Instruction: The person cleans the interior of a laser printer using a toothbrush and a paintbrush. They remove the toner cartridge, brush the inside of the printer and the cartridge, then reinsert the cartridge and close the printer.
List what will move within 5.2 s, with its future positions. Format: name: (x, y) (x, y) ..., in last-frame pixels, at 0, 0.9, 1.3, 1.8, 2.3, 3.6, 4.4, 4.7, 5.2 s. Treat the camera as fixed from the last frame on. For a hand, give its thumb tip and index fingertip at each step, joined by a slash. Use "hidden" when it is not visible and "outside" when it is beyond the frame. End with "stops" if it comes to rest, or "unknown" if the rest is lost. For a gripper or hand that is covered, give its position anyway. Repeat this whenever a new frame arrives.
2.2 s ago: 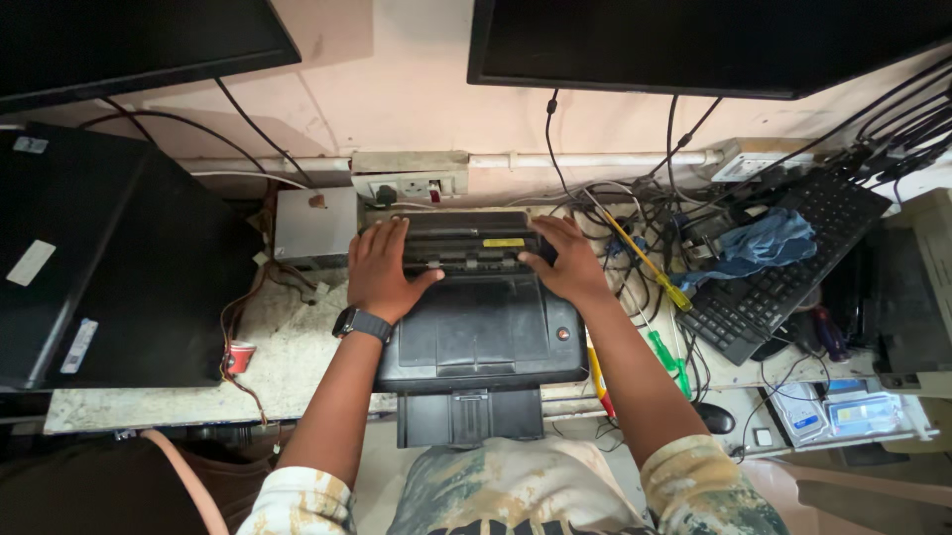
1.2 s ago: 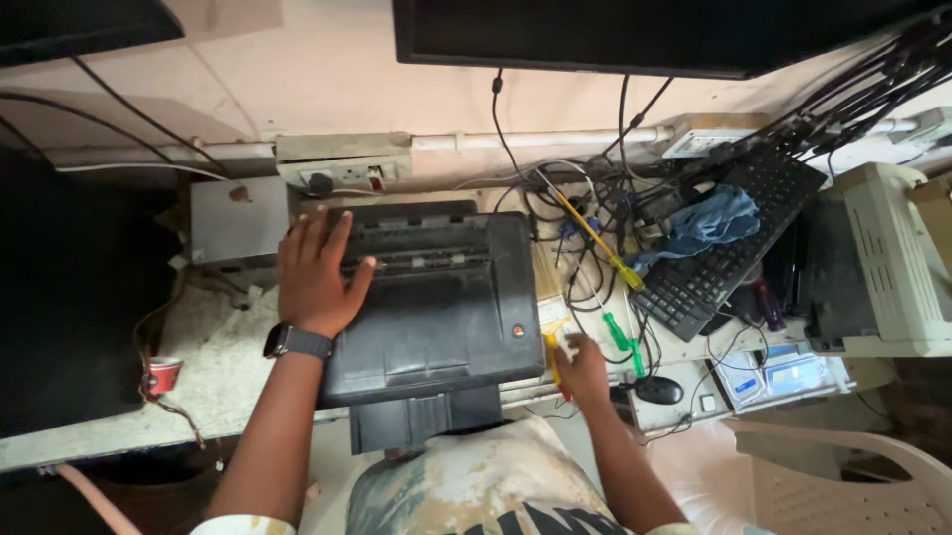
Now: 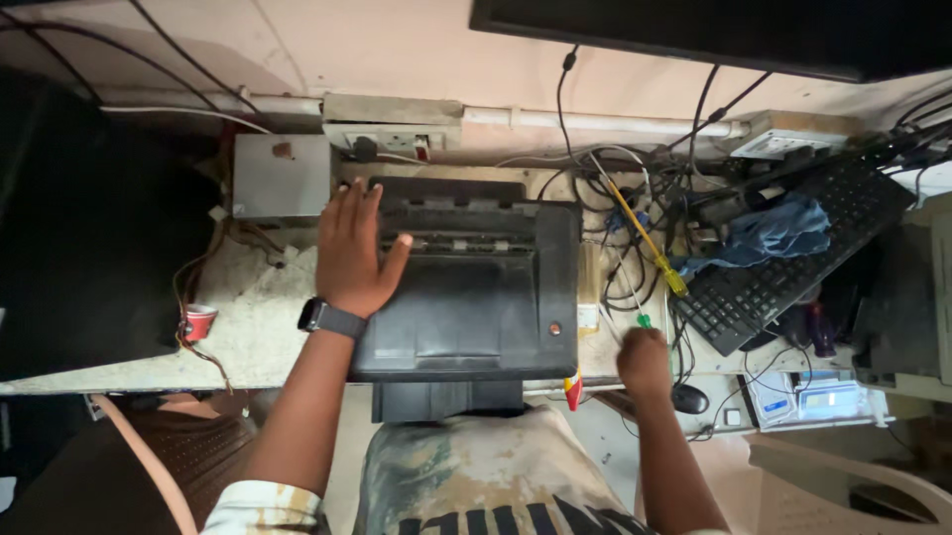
white and blue toothbrush: (611, 327) (625, 357) (663, 326) (508, 258) (434, 225) (498, 234) (485, 259) (513, 275) (499, 270)
left hand: (406, 236)/(377, 186) (405, 245)/(375, 195) (403, 238)/(377, 194) (394, 250)/(381, 213) (387, 252)/(371, 211) (386, 247)/(375, 210) (384, 248)/(374, 212) (391, 250)/(380, 214) (387, 254)/(375, 224)
right hand: (630, 344)/(626, 343) (636, 377)/(639, 358) (662, 355)/(663, 347) (543, 279)/(532, 254) (482, 236)/(461, 219) (542, 240)/(520, 230) (520, 294)/(508, 267) (535, 307)/(535, 289) (527, 304)/(521, 285)

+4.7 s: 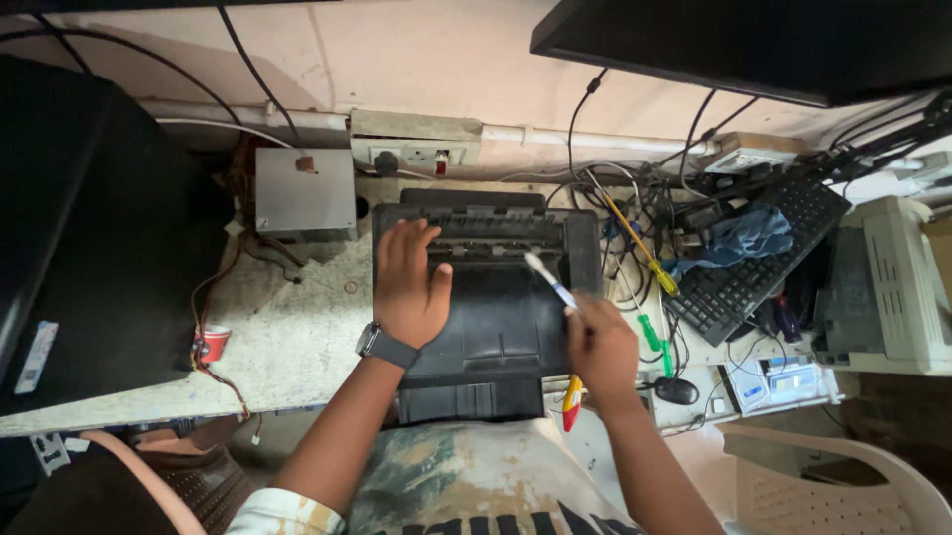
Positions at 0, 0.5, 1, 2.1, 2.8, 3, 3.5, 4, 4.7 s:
white and blue toothbrush: (553, 284) (538, 280) (533, 278) (537, 270) (538, 275) (547, 269) (533, 265) (540, 260) (505, 267)
left hand: (448, 263)/(435, 230) (440, 267)/(431, 239) (442, 263)/(432, 232) (434, 260)/(422, 226) (442, 255)/(427, 225) (447, 265)/(439, 231) (467, 285)/(471, 251) (450, 270)/(440, 235) (441, 266)/(433, 234)
right hand: (575, 313)/(574, 296) (565, 310)/(560, 293) (566, 302)/(562, 289) (565, 283)/(565, 285) (567, 293)/(562, 279) (571, 290)/(569, 276) (563, 284)/(559, 275) (562, 281)/(557, 276) (538, 282)/(532, 273)

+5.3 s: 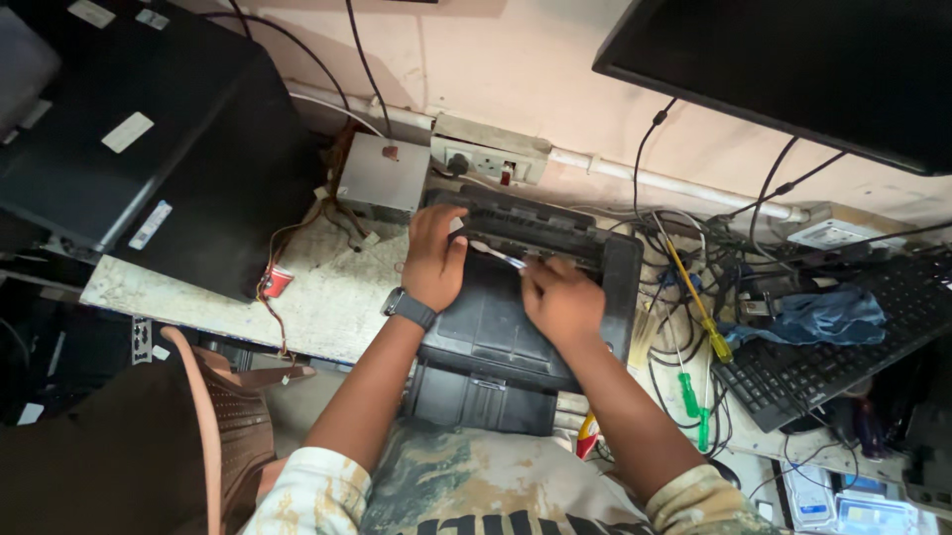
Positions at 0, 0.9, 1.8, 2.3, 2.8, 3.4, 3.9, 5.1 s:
white and blue toothbrush: (503, 257) (529, 265) (517, 266) (553, 274) (536, 277) (531, 258) (515, 234) (557, 251)
left hand: (463, 237)/(461, 211) (462, 237)/(459, 210) (456, 231)/(458, 210) (454, 232)/(455, 210) (457, 234)/(459, 212) (460, 234)/(459, 213) (476, 246)/(469, 224) (484, 247)/(479, 227)
right hand: (525, 272)/(524, 264) (544, 284)/(546, 276) (536, 281)/(537, 277) (582, 290)/(583, 287) (557, 290)/(561, 284) (549, 278)/(548, 263) (530, 239)/(541, 227) (570, 250)/(585, 253)

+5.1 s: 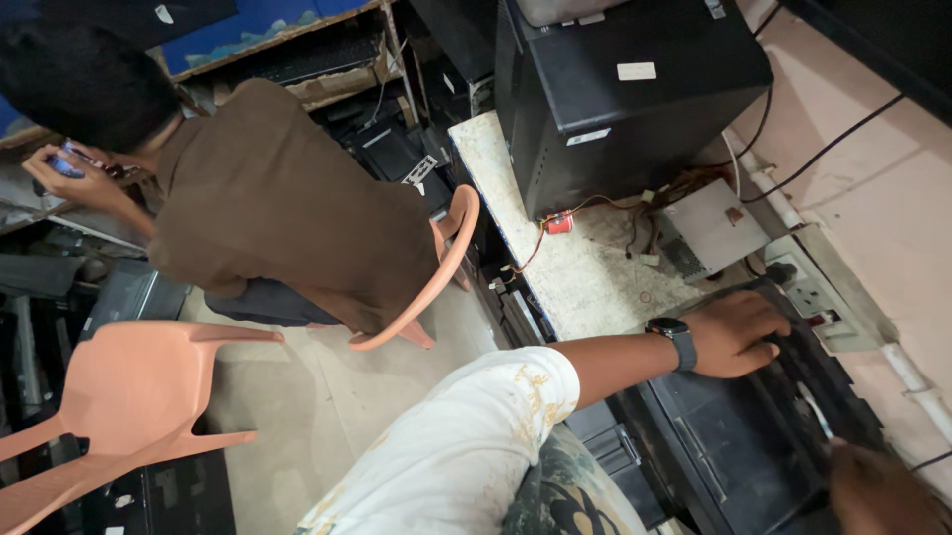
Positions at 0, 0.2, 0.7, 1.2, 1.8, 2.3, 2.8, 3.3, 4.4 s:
white and blue toothbrush: (818, 416) (823, 413) (817, 416) (825, 415) (820, 425) (801, 413) (808, 411) (830, 447) outside
left hand: (772, 351)/(785, 332) (766, 351)/(778, 330) (762, 343)/(775, 325) (774, 345)/(788, 326) (774, 326)/(793, 308) (791, 326)/(796, 307) (788, 326)/(799, 308) (778, 323)/(798, 309) (777, 320)/(798, 306)
right hand: (841, 430)/(846, 446) (835, 438)/(841, 448) (836, 439)/(842, 449) (833, 445)/(844, 446) (825, 451)/(832, 448) (805, 436)/(813, 432) (814, 442)/(824, 437) (839, 476)/(849, 478) outside

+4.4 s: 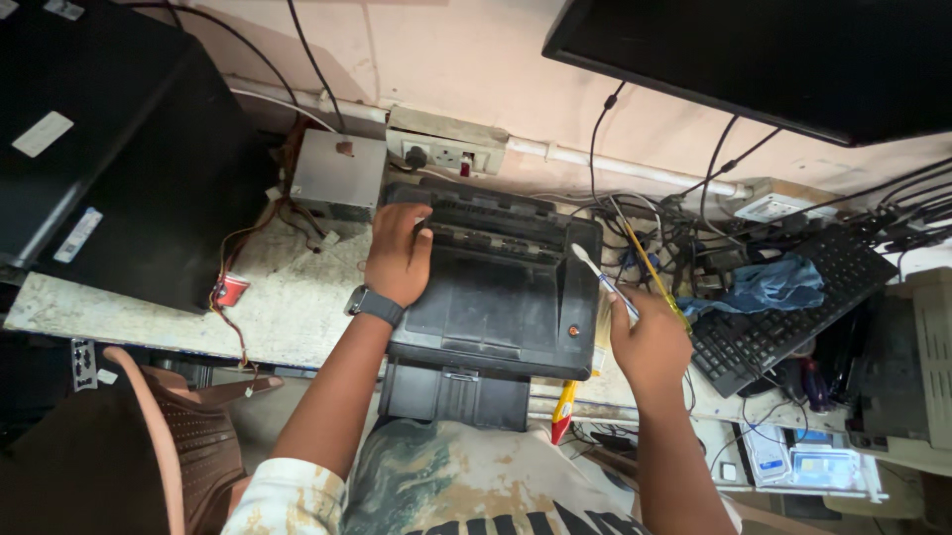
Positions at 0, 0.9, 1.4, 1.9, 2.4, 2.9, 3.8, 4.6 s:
white and blue toothbrush: (604, 279) (569, 285) (533, 280) (549, 283) (535, 280) (535, 298) (487, 355) (491, 359)
right hand: (614, 298)/(621, 289) (585, 310)/(585, 291) (553, 320)/(543, 293) (574, 320)/(565, 304) (558, 322)/(548, 295) (547, 332)/(538, 306) (495, 367)/(498, 354) (503, 373)/(504, 360)

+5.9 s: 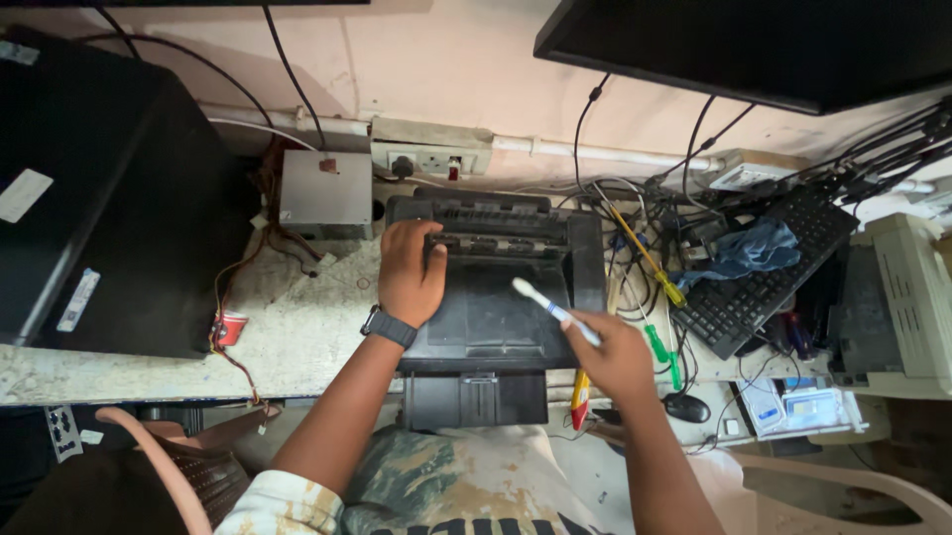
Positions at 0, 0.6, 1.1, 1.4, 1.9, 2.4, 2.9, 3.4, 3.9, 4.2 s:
white and blue toothbrush: (556, 311) (467, 233) (520, 234) (501, 233) (522, 241) (545, 242) (561, 245) (477, 236) (463, 230) (478, 225)
left hand: (439, 249)/(437, 228) (428, 241)/(425, 226) (436, 245)/(434, 226) (462, 258)/(446, 206) (463, 256)/(443, 206) (461, 256)/(443, 207) (457, 256)/(441, 206) (413, 237)/(399, 200) stops
right hand: (564, 325)/(566, 314) (485, 240)/(487, 236) (534, 240)/(539, 238) (516, 238)/(523, 237) (534, 247)/(542, 243) (562, 246)/(575, 242) (576, 255)/(588, 249) (492, 246)/(493, 239) (481, 232)/(482, 229) (503, 226)/(507, 223)

